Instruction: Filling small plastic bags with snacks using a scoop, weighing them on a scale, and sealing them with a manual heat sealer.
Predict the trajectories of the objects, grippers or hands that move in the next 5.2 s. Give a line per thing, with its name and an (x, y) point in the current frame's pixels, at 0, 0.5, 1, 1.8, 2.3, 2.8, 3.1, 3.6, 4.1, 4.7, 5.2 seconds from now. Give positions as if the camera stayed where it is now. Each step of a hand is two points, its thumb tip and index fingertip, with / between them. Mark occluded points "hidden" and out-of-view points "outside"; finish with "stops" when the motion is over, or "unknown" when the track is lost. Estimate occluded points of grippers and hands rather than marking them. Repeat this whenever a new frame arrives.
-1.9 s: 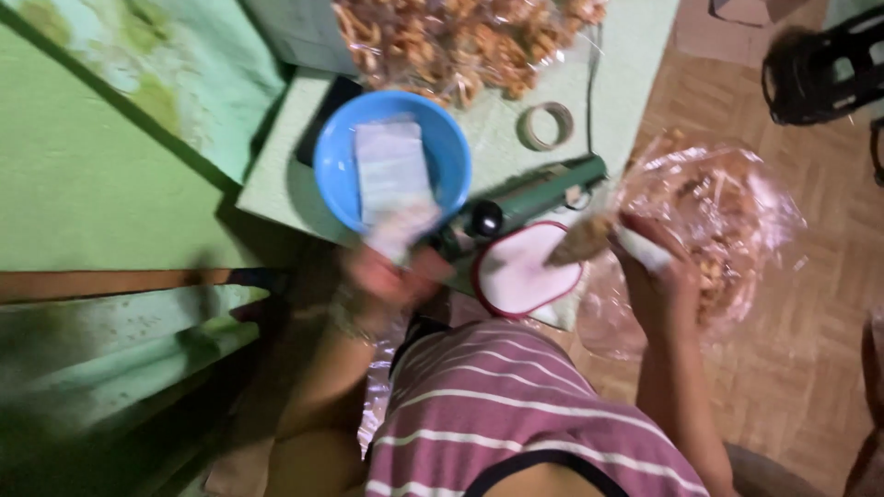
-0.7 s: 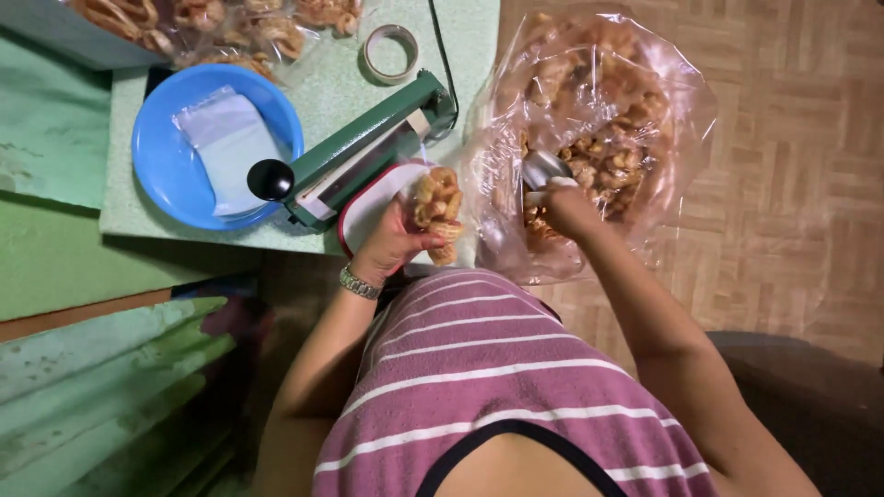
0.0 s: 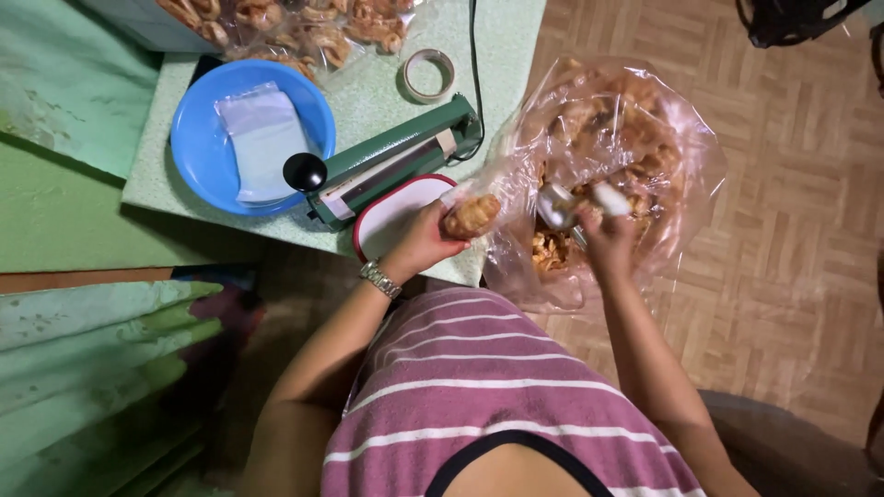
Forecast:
small clear plastic snack bag: (471, 215) (486, 216) (441, 213) (421, 181) (416, 204) (426, 221) (409, 209) (391, 216) (402, 223) (394, 230) (319, 241)
left hand: (478, 253)/(470, 206) (479, 253)/(478, 195) (463, 255)/(449, 210) (442, 228)/(413, 154) (431, 199)/(414, 180) (415, 180)/(388, 143) (437, 240)/(392, 176) (425, 222)/(374, 166) (400, 200)/(389, 189) (391, 215)/(382, 211) (274, 254)/(249, 243)
right hand: (573, 213)/(596, 192) (502, 219)/(516, 193) (462, 230)/(453, 174) (425, 214)/(442, 137) (434, 219)/(437, 182) (441, 173)/(450, 145) (454, 170)/(441, 147) (433, 192)/(412, 176) (403, 210)/(408, 174) (404, 216)/(394, 183) (273, 206)/(275, 210)

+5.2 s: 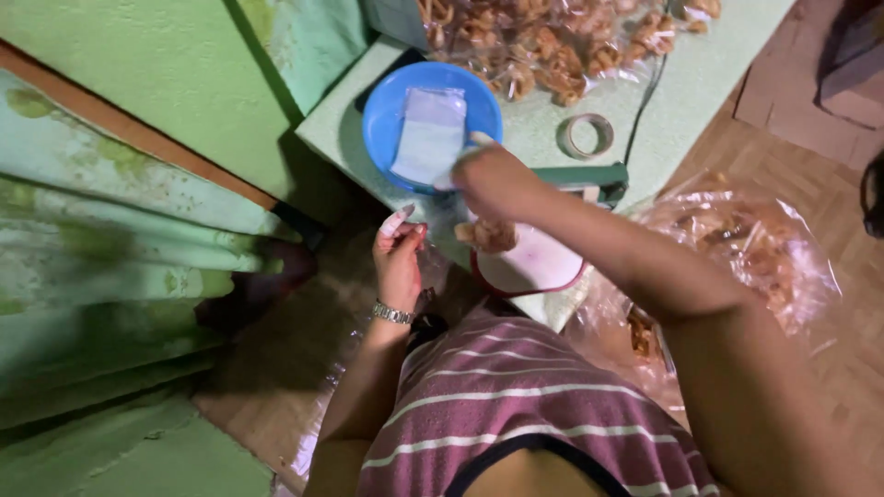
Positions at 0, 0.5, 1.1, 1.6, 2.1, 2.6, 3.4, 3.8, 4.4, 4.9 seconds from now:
small clear plastic snack bag: (489, 232) (527, 233) (535, 231) (535, 228) (536, 220) (537, 223) outside hidden hidden hidden
metal scoop: (652, 304) (652, 304) (652, 304) (652, 304) (652, 304) (652, 304) (652, 304) (652, 304) (649, 301) (670, 307)
left hand: (424, 226)/(410, 208) (491, 179)/(493, 155) (495, 179)/(508, 159) (511, 140)/(485, 147) (512, 135)/(483, 146) (521, 139)/(490, 151) (490, 148)/(487, 113) (526, 258)/(524, 252) (437, 202)/(439, 183) (432, 201)/(440, 180)
right hand: (466, 188)/(464, 191) (530, 162)/(526, 161) (537, 160)/(537, 162) (556, 151)/(555, 141) (544, 223)/(556, 218) (533, 224)/(548, 225) outside/(695, 3) (663, 174)/(683, 154) (649, 340)/(660, 349) (677, 338)/(689, 339)

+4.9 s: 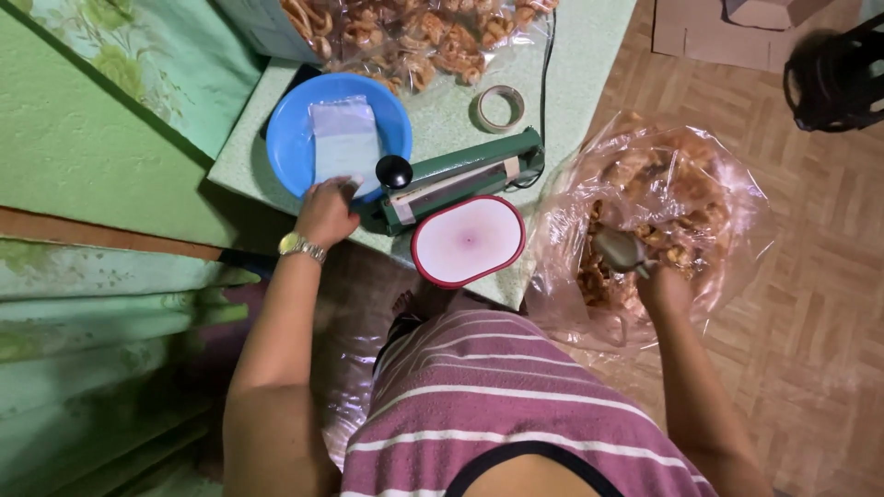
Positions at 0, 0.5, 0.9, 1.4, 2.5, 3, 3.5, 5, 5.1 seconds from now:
small clear plastic snack bag: hidden hidden (340, 142) (331, 178) (563, 293) (595, 289) (597, 280) (643, 269) (644, 269)
metal scoop: (622, 251) (626, 260) (623, 255) (621, 260) (611, 266) (597, 269) (608, 283) (700, 271) (696, 272)
left hand: (356, 212)/(359, 189) (341, 202)/(347, 201) (332, 140)/(331, 133) (330, 151)/(323, 133) (552, 279)/(558, 270) (595, 282)/(592, 269) (591, 270)/(588, 272) (644, 260)/(653, 246) (646, 261)/(655, 245)
right hand: (634, 279)/(646, 277) (652, 282)/(653, 280) (651, 282)/(653, 278) (649, 278)/(648, 286) (627, 286)/(634, 281) (619, 274)/(618, 272) (636, 289)/(635, 285) (722, 301)/(742, 298) (715, 299)/(735, 296)

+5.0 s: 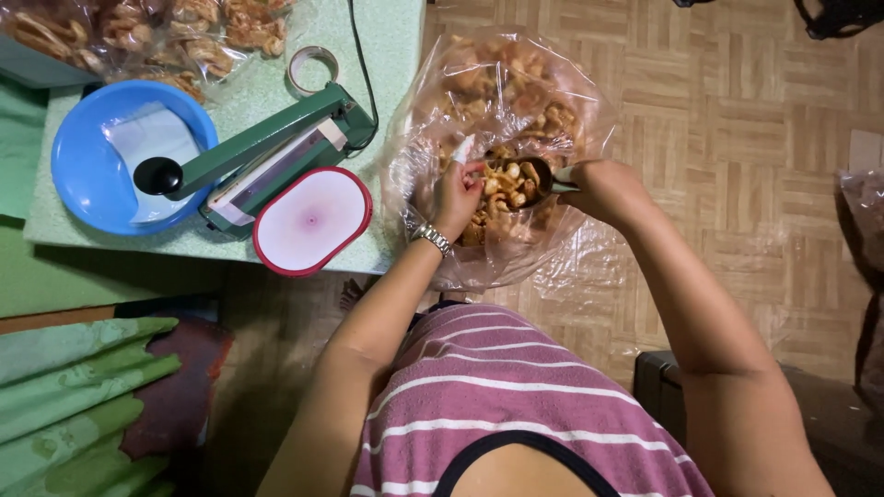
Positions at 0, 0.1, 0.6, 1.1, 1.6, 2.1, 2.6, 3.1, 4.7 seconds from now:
small clear plastic snack bag: (483, 196) (483, 196) (480, 190) (485, 193) (489, 193) (480, 192) (459, 186) (458, 182) (418, 180)
metal scoop: (526, 181) (523, 183) (504, 175) (503, 170) (505, 172) (497, 174) (522, 187) (473, 198) (473, 198)
left hand: (482, 186)/(484, 169) (482, 187)/(484, 168) (469, 176)/(479, 183) (480, 187)/(480, 189) (470, 184)/(477, 187) (480, 184)/(480, 172) (436, 182)/(445, 170) (433, 181)/(439, 166) (428, 189)/(434, 162)
right hand: (556, 204)/(578, 195) (549, 204)/(571, 195) (537, 184)/(542, 185) (542, 175)/(542, 184) (540, 175)/(541, 187) (524, 165)/(531, 178) (545, 209)/(564, 199) (487, 195)/(482, 173) (453, 163)/(462, 110)

